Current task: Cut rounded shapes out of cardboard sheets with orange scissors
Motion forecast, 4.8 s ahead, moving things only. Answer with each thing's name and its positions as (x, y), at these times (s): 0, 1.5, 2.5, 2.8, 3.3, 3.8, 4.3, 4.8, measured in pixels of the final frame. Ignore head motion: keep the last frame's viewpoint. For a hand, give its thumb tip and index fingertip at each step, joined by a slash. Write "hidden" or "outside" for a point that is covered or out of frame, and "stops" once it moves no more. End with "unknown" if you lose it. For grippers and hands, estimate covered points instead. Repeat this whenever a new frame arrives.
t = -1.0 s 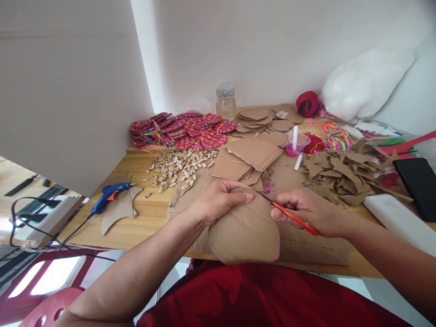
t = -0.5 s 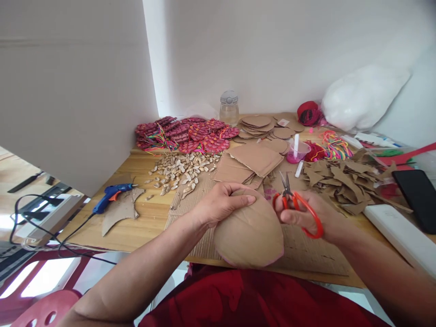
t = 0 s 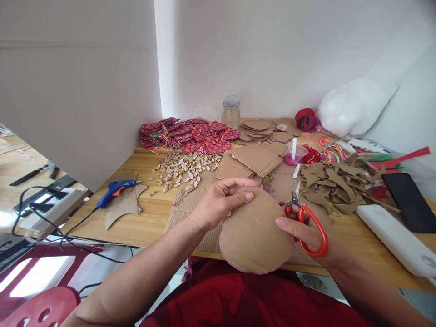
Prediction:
orange-handled scissors: hidden (329, 318) (313, 254) (317, 249) (324, 251) (330, 254) (336, 258) (342, 260)
heart-shaped cardboard piece: (257, 232) outside (263, 268) (268, 260) (275, 262) (281, 263) (286, 267) (291, 272)
left hand: (256, 195)/(256, 185) (268, 274)/(245, 274) (269, 224)/(253, 225) (273, 219)/(256, 220) (281, 221)/(264, 221) (288, 223)/(269, 223) (295, 225)/(275, 224) (302, 230)/(282, 229)

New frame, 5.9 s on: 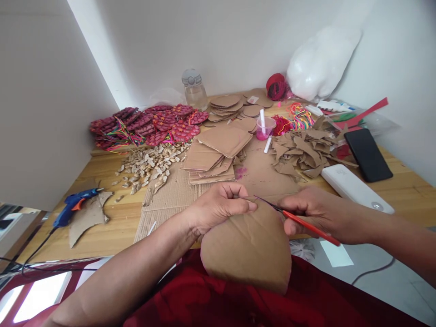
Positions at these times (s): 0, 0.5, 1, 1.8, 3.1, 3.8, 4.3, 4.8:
orange-handled scissors: (298, 221) (301, 213) (301, 212) (301, 208) (260, 199) (242, 162) (243, 164) (238, 169)
heart-shaped cardboard piece: (247, 247) (251, 243) (251, 240) (252, 236) (235, 198) (203, 158) (199, 157) (199, 164)
left hand: (260, 207)/(244, 208) (264, 204)/(247, 206) (265, 202)/(247, 204) (267, 201)/(249, 201) (192, 167)/(200, 170) (181, 155)/(195, 150) (192, 162)/(189, 150) (195, 171)/(202, 168)
right hand: (279, 228)/(297, 233) (283, 224)/(306, 220) (282, 222)/(306, 219) (283, 220)/(309, 211) (242, 201)/(240, 208) (223, 158)/(235, 160) (227, 161)/(233, 166) (222, 167)/(221, 172)

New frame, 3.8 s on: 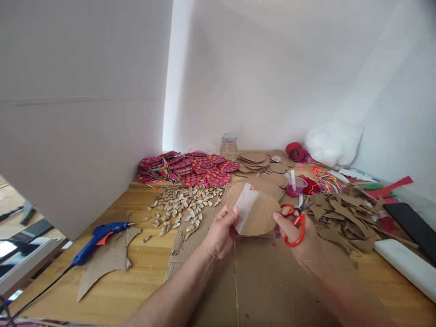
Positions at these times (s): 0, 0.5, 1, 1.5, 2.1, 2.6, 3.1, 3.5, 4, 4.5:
orange-handled scissors: (294, 220) (289, 222) (291, 228) (296, 226) (300, 221) (291, 224) (279, 231) (269, 241) (265, 244) (263, 246)
heart-shaped cardboard piece: (252, 209) (244, 206) (249, 215) (261, 202) (259, 213) (253, 212) (236, 200) (225, 191) (225, 191) (214, 175)
left hand: (237, 204)/(241, 199) (238, 210)/(232, 197) (243, 221)/(254, 220) (231, 212)/(228, 194) (240, 216)/(243, 203) (235, 209)/(243, 202) unknown
right hand: (273, 213)/(284, 216) (272, 215)/(276, 221) (276, 223)/(268, 227) (275, 216)/(277, 220) (279, 211)/(280, 212) (270, 218)/(274, 223) (265, 224)/(264, 231) (252, 246)/(257, 243) (250, 247)/(255, 246) (247, 252)/(254, 250)

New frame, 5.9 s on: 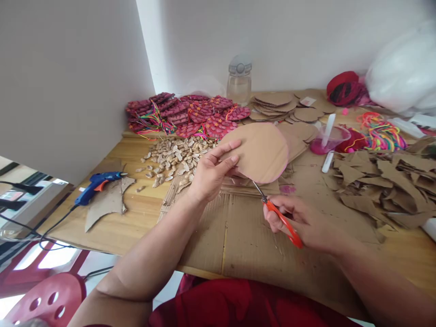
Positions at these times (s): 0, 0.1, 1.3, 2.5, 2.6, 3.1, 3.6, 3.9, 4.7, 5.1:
heart-shaped cardboard piece: (255, 153) (259, 156) (263, 167) (262, 167) (262, 167) (259, 166) (261, 167) (261, 167) (262, 165) (263, 165)
left hand: (241, 158)/(240, 142) (243, 159)/(242, 144) (251, 169)/(250, 153) (249, 170)/(248, 153) (250, 170)/(248, 153) (249, 169)/(247, 152) (250, 170)/(247, 153) (249, 170)/(248, 154) stops
right hand: (262, 216)/(275, 227) (263, 216)/(276, 227) (261, 216)/(280, 227) stops

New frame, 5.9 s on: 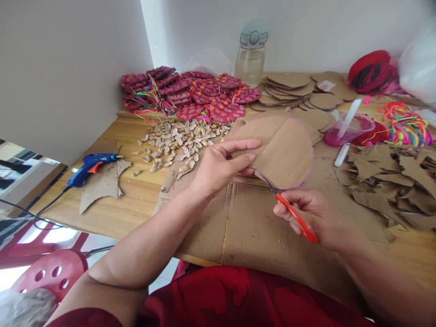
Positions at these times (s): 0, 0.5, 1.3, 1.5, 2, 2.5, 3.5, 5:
orange-handled scissors: (288, 207) (286, 209) (286, 206) (287, 207) (285, 206) (284, 206) (276, 202) outside
heart-shaped cardboard piece: (279, 153) (279, 155) (281, 154) (281, 155) (281, 155) (280, 154) (275, 155) (274, 128)
right hand: (270, 207)/(290, 218) (269, 212)/(292, 221) (267, 208)/(285, 219) (267, 208)/(284, 219) (266, 209)/(283, 220) (266, 208)/(281, 220) (258, 202)/(281, 219) outside

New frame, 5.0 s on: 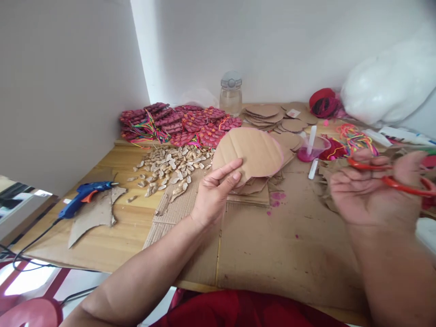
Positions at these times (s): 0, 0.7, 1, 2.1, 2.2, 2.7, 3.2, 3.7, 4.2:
orange-handled scissors: (388, 176) (301, 194) (297, 195) (279, 200) (280, 205) (275, 203) (275, 205) (277, 207) (277, 209)
heart-shaped cardboard piece: (247, 154) (266, 165) (266, 163) (232, 168) (232, 168) (235, 171) (237, 174) stops
left hand: (240, 175)/(239, 160) (260, 193)/(257, 171) (261, 196)/(261, 171) (231, 167)/(220, 154) (232, 167)/(221, 153) (235, 170)/(223, 156) (236, 171)/(225, 155) stops
right hand: (362, 152)/(363, 167) (269, 188)/(266, 192) (269, 190)/(267, 193) (270, 206)/(289, 214) (270, 209)/(289, 217) (266, 210)/(286, 214) (265, 209)/(284, 217) (264, 207)/(284, 219) (265, 212)/(286, 220)

